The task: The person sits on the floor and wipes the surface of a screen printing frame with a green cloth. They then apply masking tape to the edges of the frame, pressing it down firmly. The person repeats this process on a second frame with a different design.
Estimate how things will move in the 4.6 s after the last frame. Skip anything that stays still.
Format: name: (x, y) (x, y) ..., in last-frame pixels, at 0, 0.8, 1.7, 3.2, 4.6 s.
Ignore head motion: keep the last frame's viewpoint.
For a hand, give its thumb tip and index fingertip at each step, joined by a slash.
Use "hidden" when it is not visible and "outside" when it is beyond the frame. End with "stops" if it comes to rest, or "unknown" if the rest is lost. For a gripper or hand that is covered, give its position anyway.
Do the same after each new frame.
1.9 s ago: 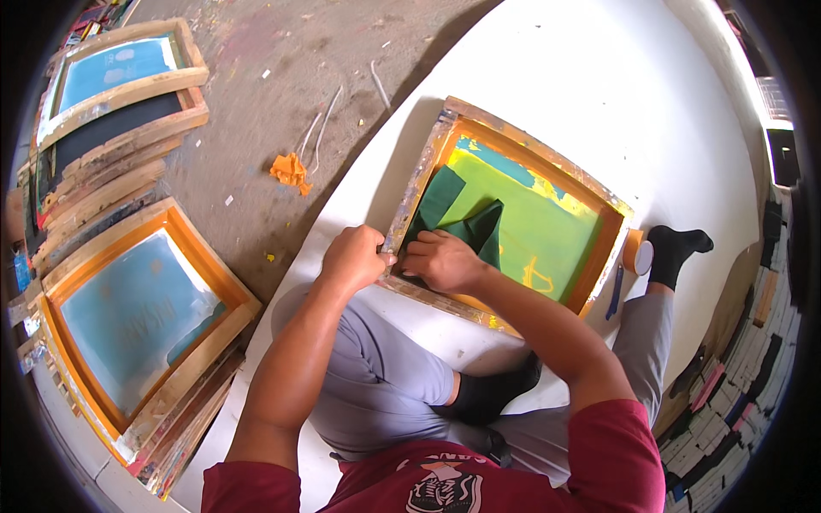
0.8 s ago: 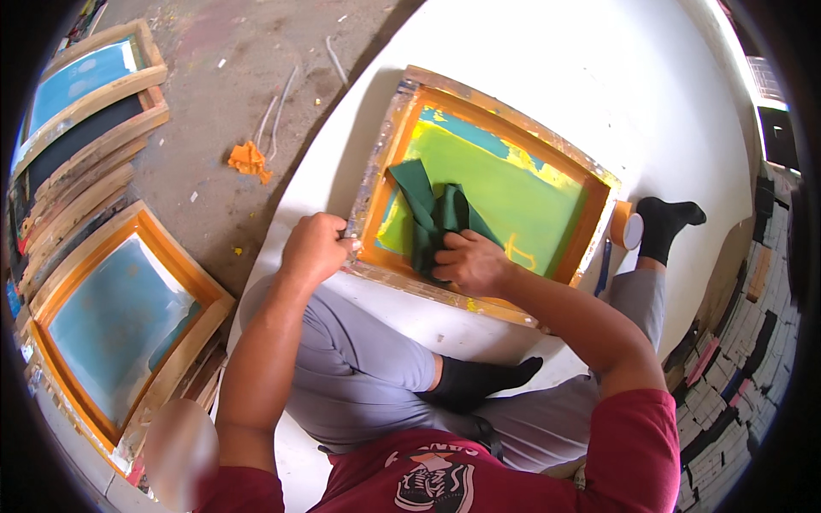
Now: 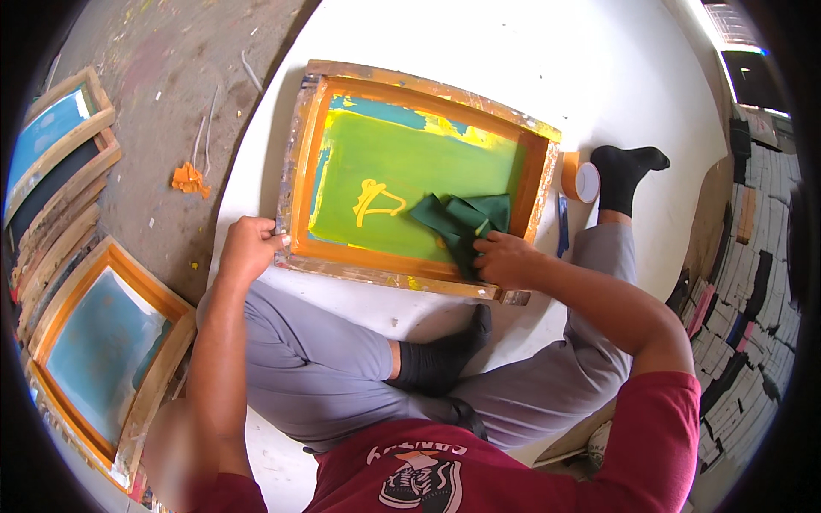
dark green cloth: (467, 224) (427, 217) (384, 206) (418, 226) (481, 173)
left hand: (286, 238)/(279, 239) (287, 239)/(275, 244) (292, 239)/(277, 244) (292, 225)/(278, 238) (285, 221)/(274, 207)
right hand: (499, 281)/(495, 277) (373, 265)/(373, 265) (314, 258)/(314, 255) (383, 258)/(380, 258) (518, 174)/(520, 172)

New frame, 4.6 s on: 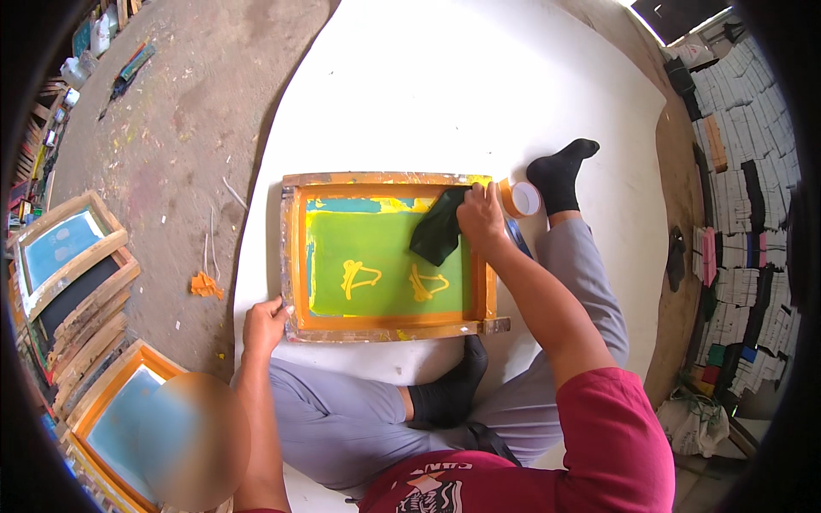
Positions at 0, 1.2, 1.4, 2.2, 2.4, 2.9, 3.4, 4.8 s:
dark green cloth: (439, 227) (351, 226) (352, 224) (353, 231) (333, 242) (361, 217) (367, 212) (370, 290)
left hand: (290, 309)/(279, 300) (298, 295)/(284, 274) (298, 295)/(286, 273) (300, 292)/(288, 271) (301, 293)/(288, 271) (301, 291)/(290, 268) (301, 291)/(288, 269) (298, 283)/(287, 265)
right hand: (469, 216)/(471, 214) (320, 216)/(317, 198) (314, 220)/(307, 198) (318, 223)/(313, 213) (319, 255)/(312, 243) (314, 213)/(316, 207) (318, 207)/(322, 206) (347, 316)/(340, 317)

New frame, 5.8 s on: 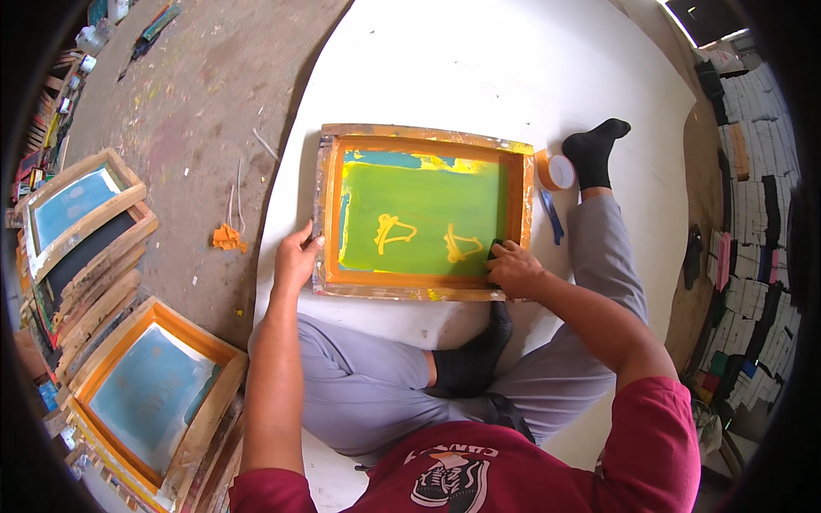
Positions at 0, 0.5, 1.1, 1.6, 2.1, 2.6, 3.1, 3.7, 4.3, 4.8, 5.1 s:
wooden screen frame with green mesh: (423, 213) (417, 208) (414, 199) (413, 196) (467, 130) (472, 151) (458, 126) (446, 143) (452, 142) (228, 134) (124, 237)
dark green cloth: (495, 253) (479, 229) (571, 217) (566, 230) stops
left hand: (322, 239)/(309, 221) (319, 233)/(305, 214) (321, 236)/(302, 215) (323, 245)/(307, 231) (382, 245)/(372, 224) (285, 125)/(274, 102) (285, 80)/(295, 62) (281, 170)/(248, 132) (422, 147)/(381, 71) (118, 262)/(104, 255) (82, 349)/(71, 343)
right hand: (503, 294)/(499, 284) (483, 222)/(483, 217) (587, 209)/(593, 198) (509, 238)/(515, 238) (610, 148)/(614, 129) (595, 124)/(592, 82) (544, 197)/(579, 187) (546, 173)/(553, 174) (556, 151)/(571, 135) (223, 334)/(213, 299) (193, 369)/(180, 355)

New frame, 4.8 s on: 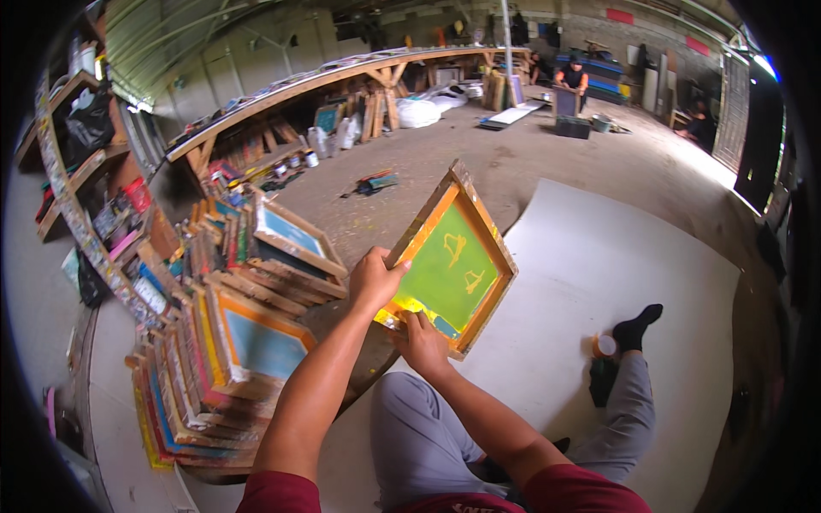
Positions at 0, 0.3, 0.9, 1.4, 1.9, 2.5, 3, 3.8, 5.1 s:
wooden screen frame with green mesh: (449, 263) (379, 268) (280, 317) (274, 332) (276, 336) (277, 346) (286, 342) stops
wooden screen frame with blue mesh and white logos: (294, 235) (294, 235) (294, 235) (294, 235) (294, 235) (294, 235) (287, 237) (303, 236) (474, 311)
left hand: (408, 263)/(390, 260) (350, 270)/(329, 266) (265, 320)/(245, 325) (259, 337)/(242, 346) (254, 341)/(232, 344) (279, 263)/(263, 274) (270, 235)/(262, 250) (280, 232)/(276, 240) (431, 343)/(423, 342)
right hand: (394, 337)/(406, 317) (357, 345)/(362, 330) (307, 377)/(305, 365) (311, 381)/(304, 372) (298, 390)/(292, 376) (281, 350)/(281, 319) (309, 308)/(315, 291) (332, 306)/(340, 290) (513, 362)/(523, 345)

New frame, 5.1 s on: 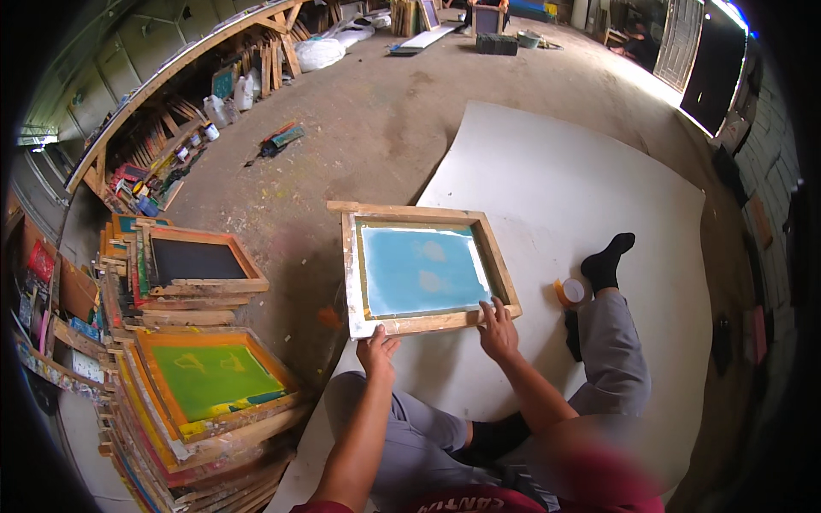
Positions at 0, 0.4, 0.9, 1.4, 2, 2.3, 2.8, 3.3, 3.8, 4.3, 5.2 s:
wooden screen frame with blue mesh and white logos: (423, 271) (445, 291) (474, 291) (479, 293) (482, 303) stops
left hand: (381, 325)/(372, 321) (419, 358)/(412, 353) (457, 372)/(454, 367) (409, 304)/(399, 286) (425, 344)/(408, 327) (424, 342)/(408, 327) (422, 346)/(411, 334) (424, 346)/(411, 334) (424, 346)/(412, 336) (370, 322)/(379, 323) (425, 340)/(406, 324)
right hand: (481, 325)/(489, 305) (448, 330)/(479, 332) (505, 327)/(525, 308) (513, 333)/(529, 319) (529, 325)/(546, 300) (529, 332)/(542, 316) (456, 357)/(455, 350) (438, 364)/(433, 356) (439, 357)/(436, 353) (383, 325)/(383, 318) (546, 318)/(553, 306)

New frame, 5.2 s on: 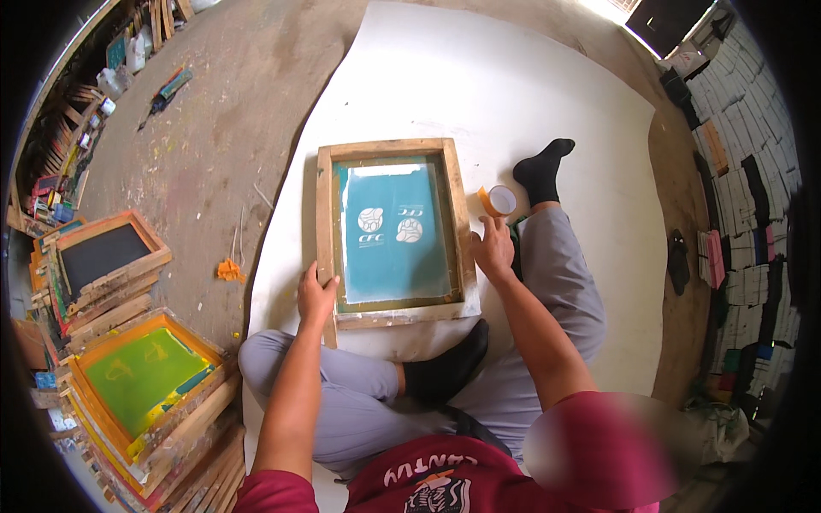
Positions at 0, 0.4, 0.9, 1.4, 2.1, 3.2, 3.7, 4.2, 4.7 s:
roll of orange-brown tape: (498, 201) (491, 197) (487, 203) (418, 277) (424, 277) (486, 275) (497, 288) (491, 290) (486, 285)
left hand: (337, 278)/(315, 263) (331, 282)/(312, 269) (335, 271)/(317, 257) (417, 272)/(403, 252) (393, 257)/(382, 259) (310, 271)/(311, 280) (340, 293)/(337, 298) stops
right hand: (473, 235)/(479, 220) (480, 202)/(486, 188) (483, 193)/(483, 197) (413, 255)/(410, 261) (415, 290)/(427, 255) (476, 290)/(478, 259) (490, 298)/(496, 277) (487, 301)/(487, 281) (479, 297)/(481, 275)

